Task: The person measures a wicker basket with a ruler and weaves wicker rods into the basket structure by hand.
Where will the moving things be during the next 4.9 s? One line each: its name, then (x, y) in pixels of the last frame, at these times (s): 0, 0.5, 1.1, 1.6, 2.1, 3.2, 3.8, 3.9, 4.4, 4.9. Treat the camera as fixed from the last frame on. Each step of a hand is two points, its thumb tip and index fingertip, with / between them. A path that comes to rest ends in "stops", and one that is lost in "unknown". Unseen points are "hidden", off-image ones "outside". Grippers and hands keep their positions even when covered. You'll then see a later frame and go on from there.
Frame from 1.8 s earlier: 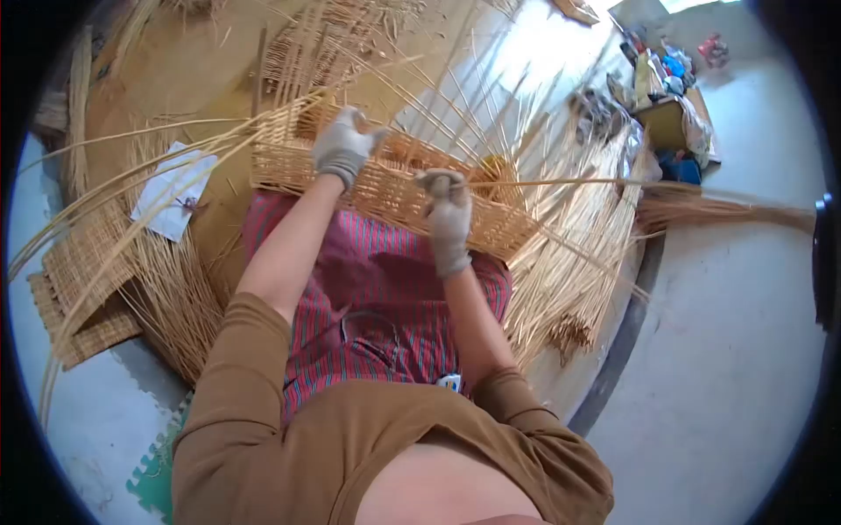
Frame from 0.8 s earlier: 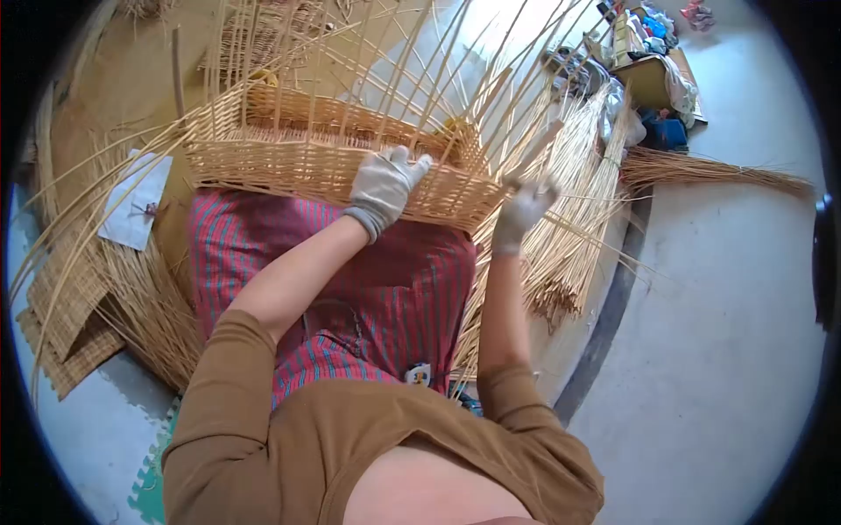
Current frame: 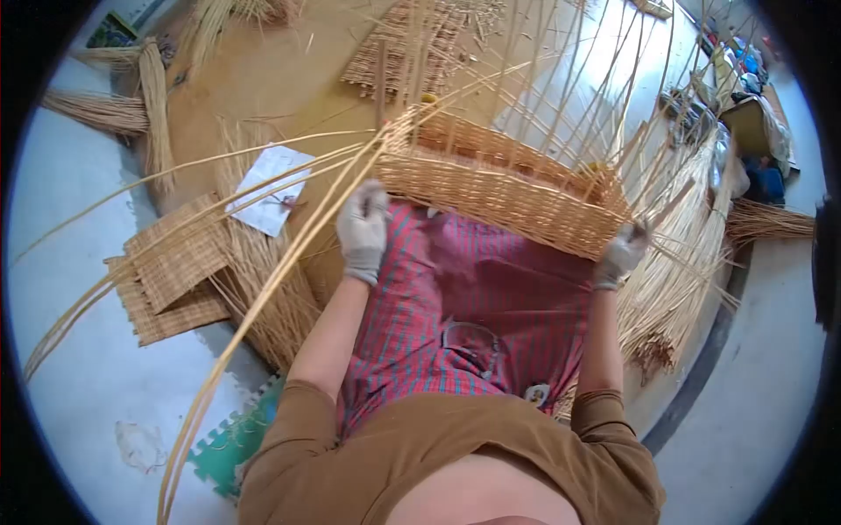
rectangular wicker basket: (503, 188) (492, 180) (491, 169) (499, 177) (504, 179) (504, 188) (509, 185) (507, 184) (500, 187) (507, 182)
long thin wicker rod: hidden (288, 312) (483, 165) (566, 161) (452, 71) (510, 184) (552, 182) (496, 93) (600, 190) (556, 83)
left hand: (393, 193)/(391, 188) (350, 190)/(350, 166) (339, 148)/(347, 139) (407, 157)/(388, 136) (400, 148)/(385, 135) (401, 164)/(395, 157) (452, 157)/(447, 163) (450, 152)/(442, 161) (469, 140)/(441, 129) (501, 167)/(494, 147)
right hand: (620, 224)/(627, 213) (299, 303)/(296, 280) (515, 143)/(497, 149) (491, 158)/(493, 149) (431, 58)/(463, 27) (451, 199)/(455, 162) (525, 171)/(534, 158) (503, 111)/(511, 84) (543, 183)/(540, 180) (555, 123)/(574, 94)

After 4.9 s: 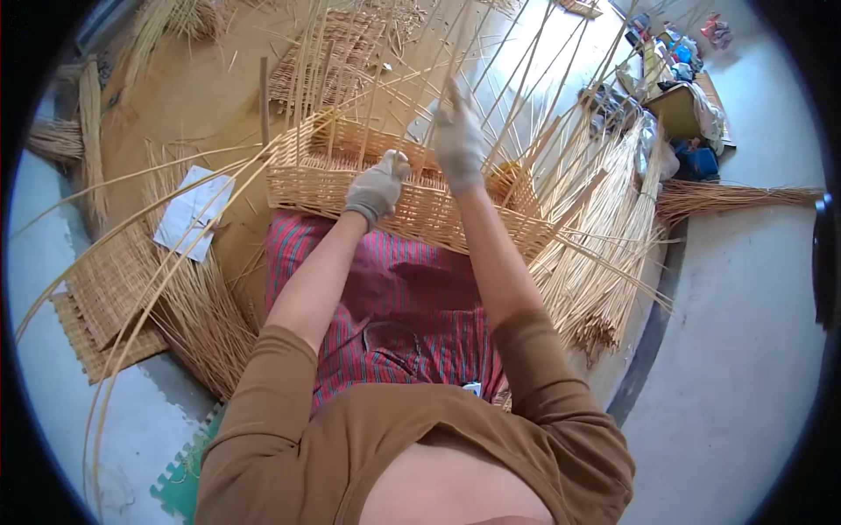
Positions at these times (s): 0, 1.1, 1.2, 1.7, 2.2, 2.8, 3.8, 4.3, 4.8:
rectangular wicker basket: (407, 188) (418, 195) (414, 195) (417, 197) (430, 203) (434, 203) (416, 191) (414, 194) (411, 195)
long thin wicker rod: (449, 85) (520, 136) (544, 193) (503, 132) (605, 243) (599, 263) hidden hidden hidden
long thin wicker rod: hidden hidden hidden hidden hidden hidden (345, 91) (318, 63) (422, 188)
left hand: (402, 174)/(394, 154) (439, 211)/(459, 184) (441, 210)/(456, 190) (444, 213)/(466, 180) (481, 186)/(463, 174) (488, 227)/(516, 210) (289, 193)/(277, 164) stops
right hand: (450, 124)/(468, 94) (529, 138)/(564, 108) (561, 186)/(580, 172) (511, 128)/(530, 96) (554, 228)/(552, 225) (581, 253)/(578, 246) (333, 93)/(352, 99) (300, 62)/(297, 69) (406, 176)/(405, 175)

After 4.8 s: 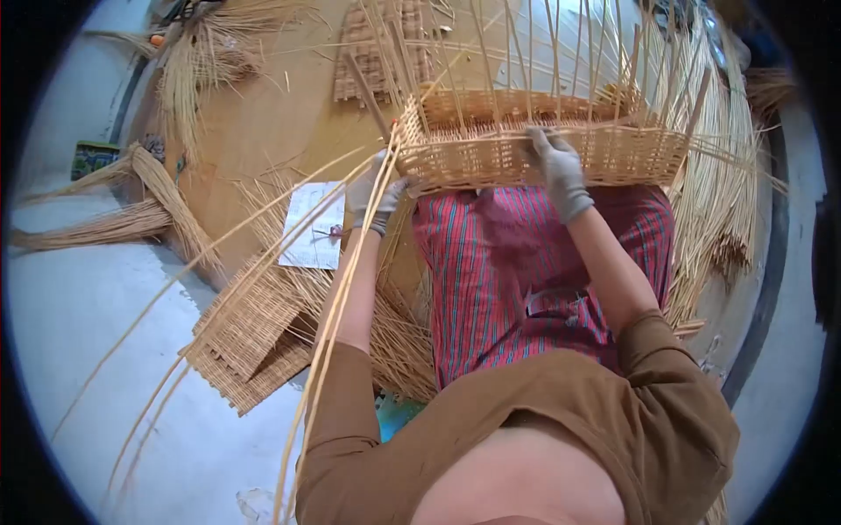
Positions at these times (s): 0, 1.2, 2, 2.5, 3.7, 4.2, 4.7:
rectangular wicker basket: (539, 144) (538, 146) (531, 145) (538, 141) (578, 140) stops
long thin wicker rod: (552, 134) (592, 124) (621, 120) (660, 132) (712, 134) (730, 158) hidden
left hand: (415, 180)/(390, 158) (459, 123)/(432, 131) (507, 126)/(496, 118) (570, 124)/(563, 116) (648, 146)/(669, 125) (678, 161)/(682, 127) (675, 91)/(666, 73)
right hand: (532, 126)/(529, 125) (561, 127)/(554, 120) (596, 108)/(598, 98) (648, 120)/(655, 105) (722, 113)/(731, 97) (710, 161)/(716, 134) (666, 133)/(674, 134)

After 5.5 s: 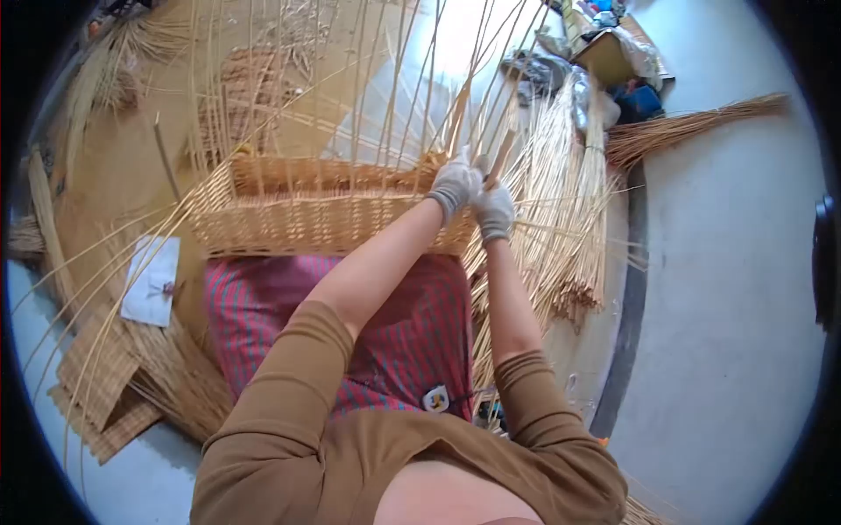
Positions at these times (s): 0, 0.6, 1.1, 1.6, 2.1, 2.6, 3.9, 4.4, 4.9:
rectangular wicker basket: (328, 207) (354, 211) (332, 217) (286, 227) (302, 206) (286, 217) (307, 211) (314, 211) (314, 213)
long thin wicker rod: hidden hidden hidden hidden (67, 313) (152, 385) (354, 174) (221, 115) (330, 167)
left hand: (479, 157)/(470, 156) (486, 152)/(490, 151) (361, 215)/(369, 208) (167, 259)/(168, 260) (206, 237)/(201, 229) (191, 244)/(186, 228) (221, 218)/(207, 202) (215, 210)/(204, 205) (218, 209)/(211, 198)
right hand: (476, 182)/(481, 184) (473, 189)/(478, 192) (482, 180)/(496, 189) (238, 299)/(217, 283) (126, 259)/(126, 254) (160, 299)/(172, 292) (295, 185)/(294, 180) (204, 116)/(211, 90) (239, 251)/(242, 234)

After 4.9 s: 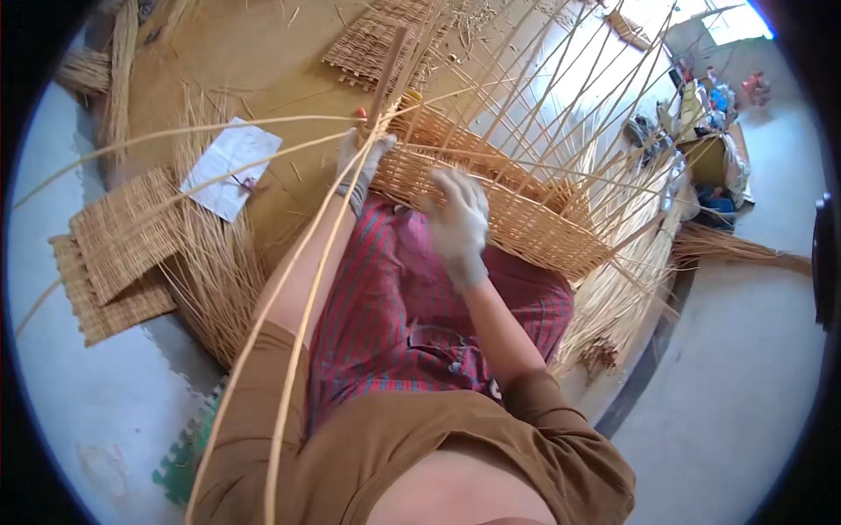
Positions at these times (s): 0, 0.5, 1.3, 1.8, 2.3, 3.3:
long thin wicker rod: (526, 164) (487, 182) (531, 84) (558, 219) (574, 137) (641, 188)
left hand: (390, 138)/(384, 124) (395, 138)/(384, 127) (448, 146)/(439, 159) (446, 143)/(438, 143) (498, 168)/(488, 149) (561, 242)/(587, 216)
right hand: (425, 196)/(437, 182) (394, 179)/(411, 159) (525, 108)/(543, 87) (536, 204)/(537, 201) (568, 153)/(577, 137) (640, 203)/(656, 184)

